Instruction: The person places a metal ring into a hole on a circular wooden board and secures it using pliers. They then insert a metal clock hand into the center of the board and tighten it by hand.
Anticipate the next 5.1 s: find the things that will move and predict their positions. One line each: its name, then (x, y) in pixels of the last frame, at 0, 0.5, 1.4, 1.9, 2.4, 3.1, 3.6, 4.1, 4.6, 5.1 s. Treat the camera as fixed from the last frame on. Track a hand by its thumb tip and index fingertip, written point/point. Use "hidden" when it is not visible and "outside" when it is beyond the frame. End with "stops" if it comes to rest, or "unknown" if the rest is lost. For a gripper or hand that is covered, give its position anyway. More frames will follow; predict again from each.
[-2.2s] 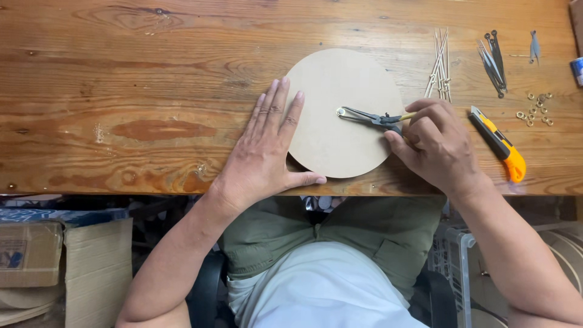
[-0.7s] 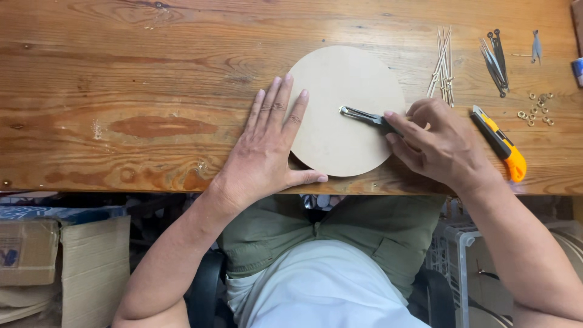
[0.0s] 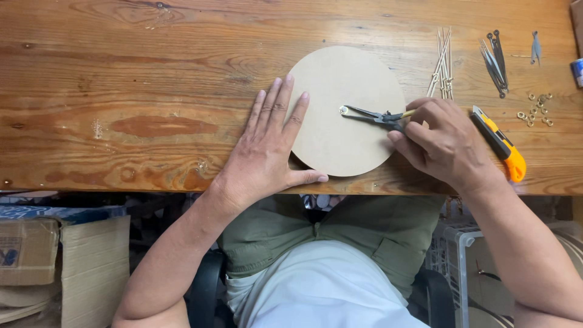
yellow-handled needle-nose pliers: (387, 119) (388, 119) (384, 121) (383, 124) (381, 127) (381, 127) (381, 127) (377, 134) (381, 134) (381, 131)
left hand: (327, 181)/(306, 93) (328, 181)/(306, 95) (325, 186)/(302, 88) (324, 177)/(290, 83) (344, 180)/(290, 97) (336, 177)/(291, 95) (352, 180)/(294, 110) (363, 177)/(300, 118) (356, 176)/(296, 112) (351, 179)/(295, 103)
right hand: (391, 133)/(410, 134) (395, 127)/(408, 129) (388, 133)/(381, 112) (390, 131)/(382, 116) (388, 135)/(383, 119) (389, 135)/(383, 119) (388, 136)/(383, 121) (382, 142)/(381, 127) (384, 141)/(385, 123) (387, 140)/(390, 130)

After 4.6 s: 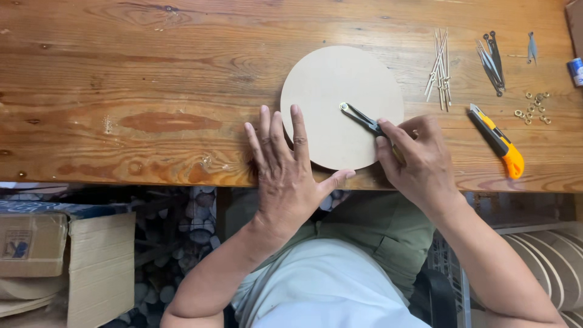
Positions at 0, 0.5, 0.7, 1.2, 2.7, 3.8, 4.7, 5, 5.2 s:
yellow-handled needle-nose pliers: (379, 130) (379, 127) (378, 128) (383, 124) (378, 122) (377, 118) (376, 121) (379, 119) (379, 118)
left hand: (355, 172)/(295, 108) (350, 175)/(295, 100) (336, 177)/(295, 87) (327, 120)/(333, 101) (341, 111)/(341, 109) (319, 155)/(317, 62) (314, 167)/(289, 85) stops
right hand: (382, 138)/(382, 120) (385, 137)/(387, 126) (384, 137)/(378, 118) (387, 132)/(408, 142) (379, 133)/(366, 111) (381, 129)/(368, 112) stops

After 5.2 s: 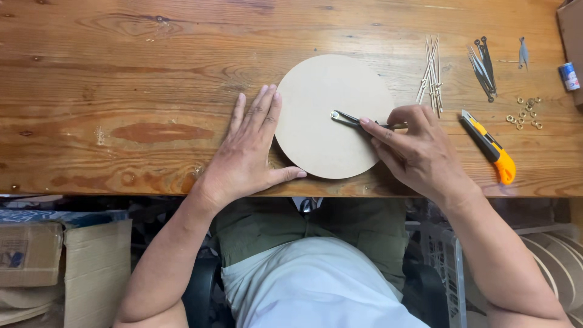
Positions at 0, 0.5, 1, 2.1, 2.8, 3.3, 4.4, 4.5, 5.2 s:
round wooden clock board: (333, 117) (335, 116) (335, 116) (333, 116) (334, 115) (334, 116) (335, 115) (335, 116) (338, 145)
yellow-handled needle-nose pliers: (371, 127) (370, 129) (367, 133) (370, 137) (373, 138) (374, 138) (373, 137) (372, 137) (374, 159)
small brass nut: (335, 115) (335, 115) (335, 114) (334, 113) (335, 114) (335, 113) (336, 112) (335, 112) (337, 136)
left hand: (305, 175)/(280, 94) (312, 182)/(279, 92) (318, 177)/(279, 98) (338, 181)/(275, 117) (339, 179)/(283, 109) (337, 180)/(283, 115) (360, 186)/(355, 120) (358, 186)/(350, 117) (362, 202)/(344, 172)
right hand: (378, 140)/(362, 121) (377, 138)/(363, 122) (374, 142)/(362, 129) (370, 145)/(389, 141) (377, 145)/(395, 158) (377, 146)/(399, 162) (370, 148)/(394, 162) (367, 150)/(390, 161) (371, 171)/(392, 183)

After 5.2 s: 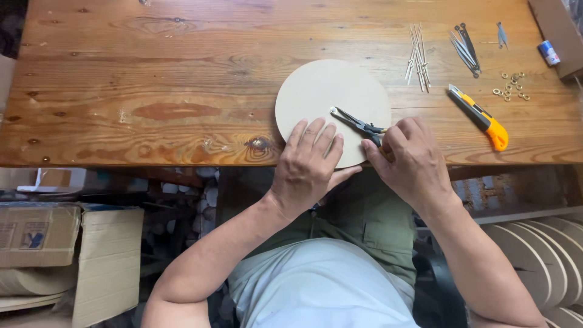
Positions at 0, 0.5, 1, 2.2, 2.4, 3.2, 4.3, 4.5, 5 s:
left hand: (360, 167)/(340, 137) (362, 168)/(355, 126) (368, 164)/(361, 130) (366, 160)/(363, 126) (371, 160)/(363, 127) (367, 167)/(360, 132) (337, 183)/(279, 102) (339, 183)/(277, 104) (348, 182)/(279, 109)
right hand: (366, 140)/(388, 152) (370, 143)/(389, 149) (369, 144)/(378, 133) (372, 153)/(368, 124) (371, 151)/(363, 120) (375, 144)/(363, 116) (375, 145)/(366, 115) (376, 147)/(366, 116) (369, 156)/(367, 121)

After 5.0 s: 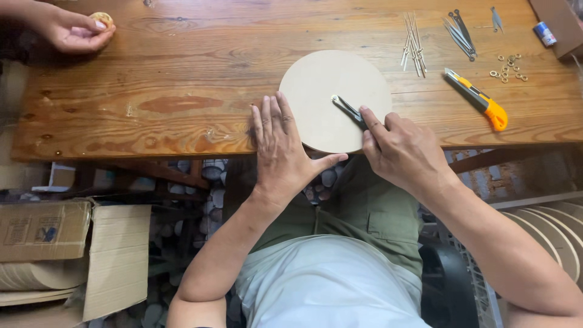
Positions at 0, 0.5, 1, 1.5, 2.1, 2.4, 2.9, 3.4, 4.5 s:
yellow-handled needle-nose pliers: (360, 120) (358, 123) (356, 125) (359, 121) (355, 123) (353, 124) (353, 123) (353, 123) (553, 82)
left hand: (348, 165)/(278, 94) (353, 163)/(283, 95) (354, 160)/(287, 98) (334, 161)/(287, 77) (338, 161)/(285, 84) (341, 161)/(285, 84) (344, 159)/(286, 85) (348, 156)/(288, 87) (323, 100)/(290, 71)
right hand: (368, 139)/(365, 106) (363, 140)/(367, 109) (359, 142)/(364, 112) (364, 137)/(369, 107) (360, 139)/(366, 110) (358, 138)/(365, 112) (358, 139)/(364, 110) (356, 140)/(363, 108) (555, 86)/(563, 84)

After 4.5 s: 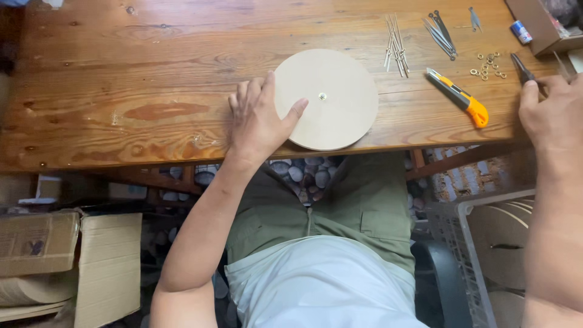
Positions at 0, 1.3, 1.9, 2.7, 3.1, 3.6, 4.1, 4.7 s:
round wooden clock board: (323, 99) (321, 90) (320, 92) (312, 87) (315, 93) (317, 96) (309, 92) (316, 91)
small brass nut: (322, 97) (324, 99) (329, 107) (322, 103) (324, 92) (322, 89) (310, 83) (315, 83)
left hand: (306, 102)/(273, 75) (278, 84)/(276, 69) (292, 112)/(299, 96) (269, 131)/(268, 104) (261, 109)/(289, 89) (299, 109)/(301, 86) (285, 103)/(287, 80) (292, 99)/(295, 78)
right hand: (532, 82)/(539, 80) (372, 77)/(381, 47) (327, 117)/(350, 102) (363, 102)/(386, 73) (372, 87)/(359, 86) (374, 94)/(368, 77) (394, 97)/(378, 75) (366, 98)/(367, 78)

